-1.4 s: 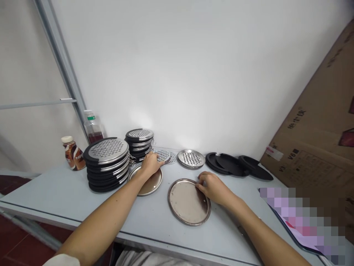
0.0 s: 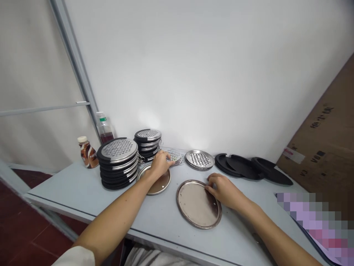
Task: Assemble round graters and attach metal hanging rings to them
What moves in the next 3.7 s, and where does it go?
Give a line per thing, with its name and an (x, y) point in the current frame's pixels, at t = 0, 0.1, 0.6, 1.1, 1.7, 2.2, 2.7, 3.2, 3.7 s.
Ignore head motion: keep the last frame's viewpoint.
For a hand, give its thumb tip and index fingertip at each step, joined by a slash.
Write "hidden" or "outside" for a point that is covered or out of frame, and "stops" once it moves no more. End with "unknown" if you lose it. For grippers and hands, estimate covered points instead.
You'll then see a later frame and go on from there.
flat perforated metal grater disc: (172, 156) (171, 155) (204, 199) (201, 203) stops
rimmed perforated steel grater plate: (200, 159) (200, 159) (200, 159) (200, 159) (200, 159) (200, 159) (200, 158) (204, 156) (217, 164)
left hand: (174, 162)/(171, 159) (176, 162)/(173, 159) (195, 211)/(194, 200) (192, 215)/(191, 205) (190, 211)/(194, 201) (195, 205)/(197, 196) (181, 209)/(191, 184) (182, 213)/(191, 188) (180, 210)/(186, 186)
right hand: (207, 185)/(210, 191) (207, 185)/(210, 191) (214, 176)/(209, 177) (210, 180)/(207, 180) (205, 184)/(205, 186) (204, 186)/(204, 186) (212, 171)/(204, 167) (214, 166)/(211, 164) (234, 159)/(232, 158)

